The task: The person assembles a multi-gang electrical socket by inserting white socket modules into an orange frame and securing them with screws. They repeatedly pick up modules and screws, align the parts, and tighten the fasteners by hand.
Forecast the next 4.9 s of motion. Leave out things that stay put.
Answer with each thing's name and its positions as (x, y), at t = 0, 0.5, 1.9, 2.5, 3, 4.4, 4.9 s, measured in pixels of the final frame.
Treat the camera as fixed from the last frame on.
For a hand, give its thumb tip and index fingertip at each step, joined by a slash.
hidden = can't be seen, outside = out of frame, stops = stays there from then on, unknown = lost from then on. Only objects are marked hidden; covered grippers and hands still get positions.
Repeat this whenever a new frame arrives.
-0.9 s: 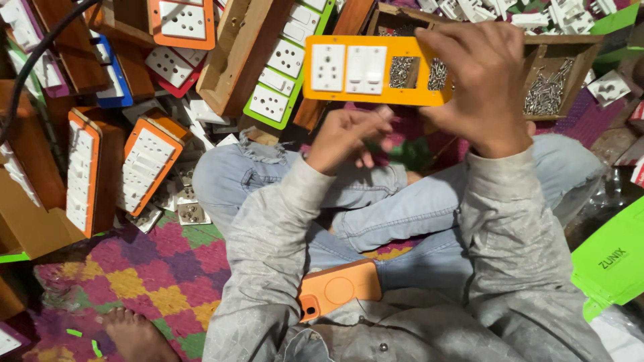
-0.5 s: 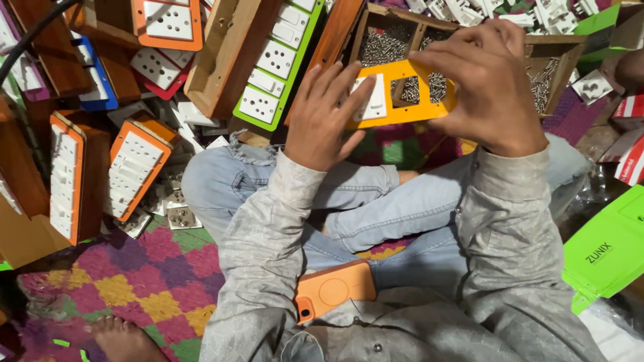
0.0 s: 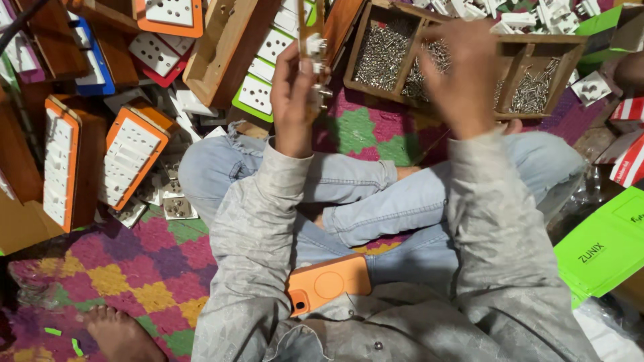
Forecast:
yellow-orange socket frame with white modules: (308, 48) (325, 54) (336, 44) (345, 52) (347, 52) (334, 50) (337, 48)
left hand: (309, 66)/(311, 42) (289, 70)/(332, 54) (299, 68)/(340, 57) (304, 70)/(345, 57) (306, 72)/(342, 56) (292, 72)/(336, 55) (295, 71)/(340, 56)
right hand: (421, 52)/(427, 40) (383, 72)/(387, 69) (389, 36)/(394, 33) (370, 68)/(372, 55) (364, 70)/(376, 59) (360, 82)/(361, 58) (363, 79)/(372, 62)

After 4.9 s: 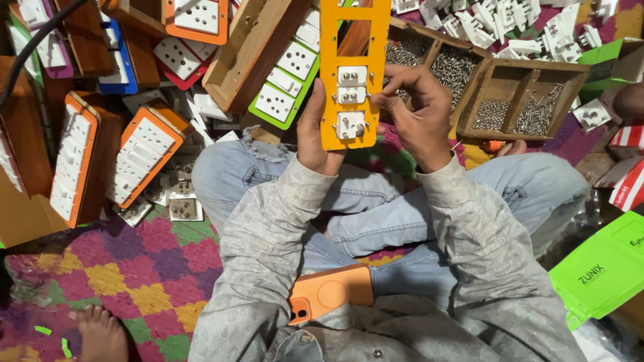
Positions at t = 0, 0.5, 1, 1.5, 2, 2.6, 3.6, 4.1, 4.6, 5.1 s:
yellow-orange socket frame with white modules: (353, 64) (351, 65) (353, 61) (344, 69) (341, 80) (343, 81) (344, 80) (347, 80) (387, 72) (319, 56)
left hand: (312, 83)/(355, 71) (311, 85)/(355, 73) (321, 86)/(349, 68) (347, 90)/(331, 67) (349, 93)/(342, 80) (353, 94)/(347, 79) (354, 92)/(346, 79) (359, 94)/(349, 81) (379, 112)/(362, 89) (335, 88)/(296, 59)
right hand: (377, 94)/(387, 79) (376, 94)/(381, 71) (381, 87)/(389, 71) (377, 103)/(382, 71) (439, 92)/(450, 88) (458, 81)/(460, 76) (418, 77)/(426, 79) (379, 105)/(388, 100) (390, 113)/(390, 88) (366, 114)/(366, 90)

